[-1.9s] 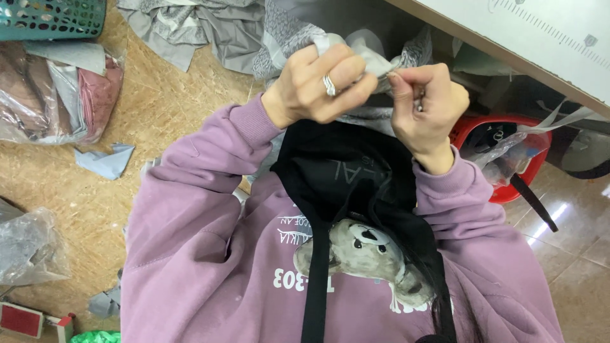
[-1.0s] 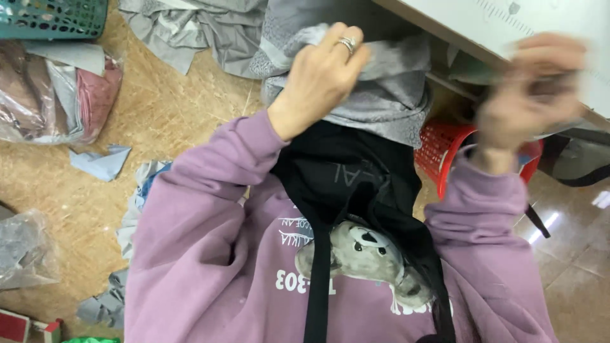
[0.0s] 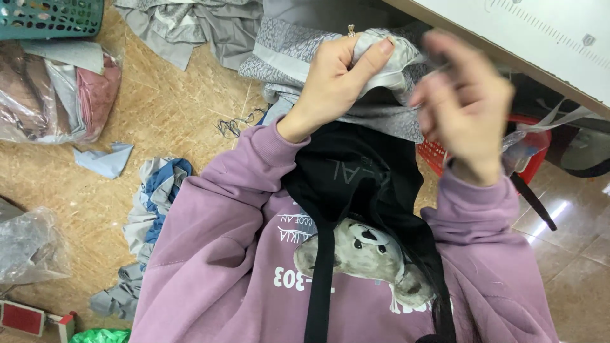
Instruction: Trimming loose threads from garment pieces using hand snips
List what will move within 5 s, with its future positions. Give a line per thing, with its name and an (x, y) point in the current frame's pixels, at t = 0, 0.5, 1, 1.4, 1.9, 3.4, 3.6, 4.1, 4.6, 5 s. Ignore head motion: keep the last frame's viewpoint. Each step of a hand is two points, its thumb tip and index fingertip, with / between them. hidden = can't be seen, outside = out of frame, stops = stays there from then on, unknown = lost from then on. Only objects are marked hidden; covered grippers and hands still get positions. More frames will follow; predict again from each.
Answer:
gray garment with patterned trim: (386, 74) (383, 73) (386, 73) (385, 74) (385, 76) (375, 77) (387, 81) (382, 63) (388, 70) (382, 62)
metal thread snips: (440, 74) (409, 96) (402, 88) (407, 87) (437, 91) hidden (605, 35) (405, 86) (442, 69) (422, 97)
left hand: (387, 47)/(375, 73) (389, 45)/(373, 78) (393, 48)/(376, 79) (391, 47)/(378, 84) (390, 50)/(368, 80) (350, 30)/(352, 50) (375, 56)/(377, 57) (377, 82)/(382, 86) (376, 78)/(382, 88) (374, 69)/(375, 76)
right hand: (435, 72)/(439, 33) (395, 93)/(400, 48) (400, 87)/(408, 47) (390, 88)/(403, 42) (395, 85)/(409, 48) outside/(585, 2) outside/(583, 6) (400, 92)/(402, 54) (425, 73)/(433, 37) (397, 70)/(400, 72)

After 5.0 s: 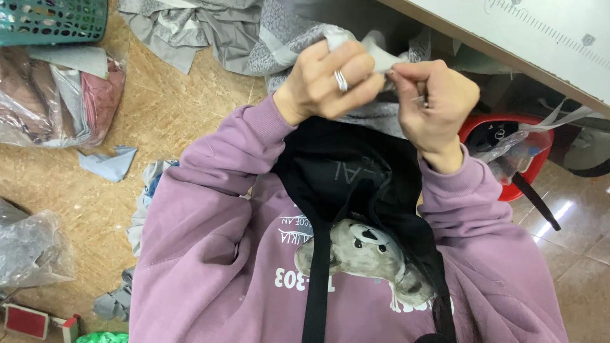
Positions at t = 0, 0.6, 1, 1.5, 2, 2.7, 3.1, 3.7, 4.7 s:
gray garment with patterned trim: (379, 63) (356, 74) (361, 79) (381, 77) (380, 79) (380, 78) (371, 79) (376, 77) (366, 78)
metal thread snips: (420, 97) (398, 84) (591, 47) (573, 32) (407, 94) (430, 92) (442, 81) (462, 63) (439, 80)
left hand: (371, 69)/(373, 77) (337, 70)/(362, 52) (317, 68)/(311, 72) (373, 47)/(357, 81) (382, 49)/(358, 84) (384, 50)/(373, 83) (381, 47)/(375, 87) (379, 46)/(372, 77) (356, 60)/(336, 76)
right hand: (394, 70)/(398, 72) (368, 64)/(375, 78) outside/(542, 19) (539, 8)/outside (395, 92)/(395, 47) (395, 85)/(400, 50) (390, 75)/(390, 69) (421, 54)/(423, 40) (414, 58)/(416, 68)

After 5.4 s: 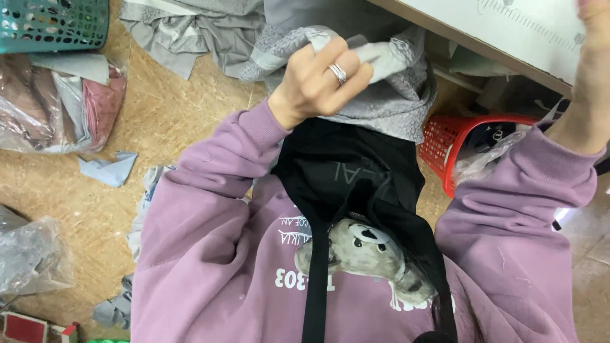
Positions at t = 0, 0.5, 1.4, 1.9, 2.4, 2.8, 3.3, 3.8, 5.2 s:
gray garment with patterned trim: (379, 76) (385, 75) (385, 76) (374, 70) (370, 69) (370, 66) (364, 70) (359, 73) (363, 66)
metal thread snips: hidden hidden hidden (401, 97) (397, 92) (410, 91) (403, 76) (386, 79) (458, 61)
left hand: (361, 56)/(362, 64) (367, 63)/(359, 81) (356, 59)/(352, 82) (354, 62)/(348, 86) (353, 64)/(346, 83) (357, 64)/(349, 81) (352, 43)/(366, 47) (335, 60)/(363, 42) (305, 59)/(329, 42)
right hand: outside/(566, 25) (569, 3)/(560, 34) unknown

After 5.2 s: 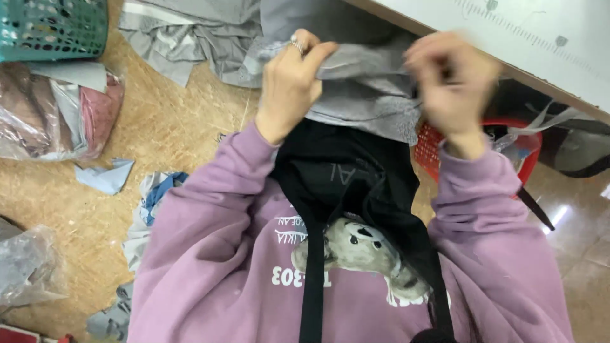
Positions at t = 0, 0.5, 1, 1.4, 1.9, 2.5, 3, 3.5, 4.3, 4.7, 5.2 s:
gray garment with patterned trim: (357, 76) (357, 86) (367, 90) (368, 89) (367, 87) (366, 88) (366, 90) (346, 97) (361, 88) (357, 93) (357, 94)
metal thread snips: (446, 71) (572, 26) (548, 43) (570, 47) (391, 96) (389, 93) (414, 99) (392, 104) (412, 101) (401, 99) (402, 85)
left hand: (303, 70)/(325, 54) (352, 62)/(334, 86) (368, 64)/(338, 86) (368, 61)/(350, 87) (373, 59)/(381, 74) (372, 60)/(379, 75) (371, 62)/(365, 86) (356, 88)/(358, 91) (345, 89)/(337, 105) (344, 102)/(339, 108) (341, 104)/(336, 109)
right hand: (417, 57)/(418, 66) outside/(548, 25) (515, 19)/(520, 33) (538, 11)/(562, 56) (388, 94)/(387, 61) (383, 92)/(382, 60) (379, 77)/(388, 70) (363, 93)/(367, 101) (377, 87)/(378, 88) (369, 83)/(368, 86) (367, 83)/(369, 92)

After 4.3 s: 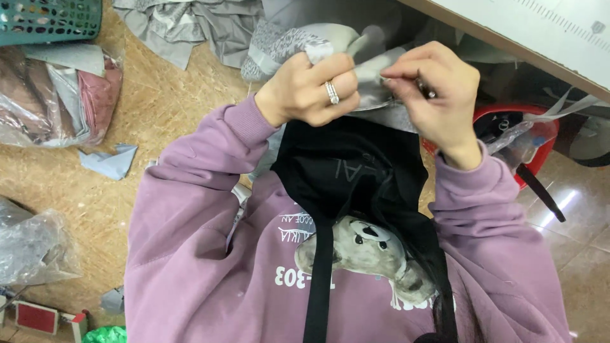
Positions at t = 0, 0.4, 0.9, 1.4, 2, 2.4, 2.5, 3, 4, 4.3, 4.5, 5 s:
gray garment with patterned trim: (368, 74) (364, 80) (363, 81) (362, 79) (357, 68) (346, 70) (348, 78) (354, 55) (366, 73) stops
metal thread snips: (425, 89) (412, 86) (415, 71) (416, 71) (396, 57) (387, 59) (384, 76) (388, 81) (397, 93) (395, 94) (394, 92) (426, 65)
left hand: (350, 78)/(341, 95) (349, 92)/(343, 96) (346, 93)/(340, 98) (347, 82)/(339, 91) (336, 61)/(343, 70) (332, 50)/(331, 64) (337, 58)/(334, 67) (292, 25)/(303, 19) (368, 39)/(384, 65) (368, 39)/(365, 76) (369, 39)/(376, 71) (370, 43)/(360, 81)
right hand: (386, 73)/(388, 74) (377, 68)/(376, 72) (375, 68)/(377, 78) (378, 61)/(379, 69) (373, 49)/(376, 50) (357, 59)/(362, 66) (362, 61)/(364, 70) outside/(572, 15) (384, 89)/(382, 45) (382, 90)/(381, 44) (382, 89)/(380, 45) (391, 59)/(390, 59)

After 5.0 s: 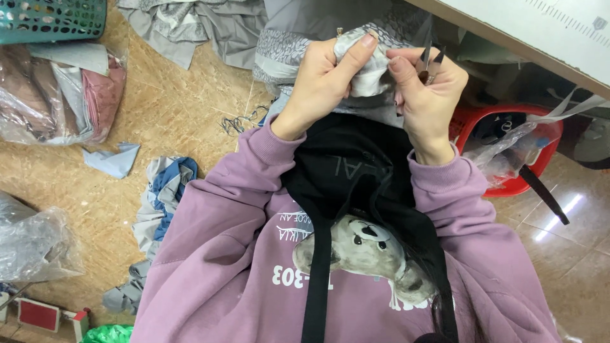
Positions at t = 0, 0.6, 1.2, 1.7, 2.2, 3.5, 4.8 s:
gray garment with patterned trim: (372, 72) (359, 74) (362, 76) (357, 82) (356, 75) (351, 69) (370, 79)
metal thread snips: (428, 65) (398, 76) (426, 55) (422, 80) hidden (436, 71) (403, 92)
left hand: (371, 41)/(361, 80) (363, 54)/(354, 71) (356, 76)/(344, 91) (335, 80)/(324, 102) (341, 68)/(330, 88) (311, 53)/(315, 49) (380, 47)/(376, 72)
right hand: (392, 59)/(391, 58) (380, 56)/(386, 67) (405, 34)/(403, 47) (383, 69)/(384, 74) (375, 68)/(372, 70) (421, 47)/(417, 58) (393, 91)/(398, 38)

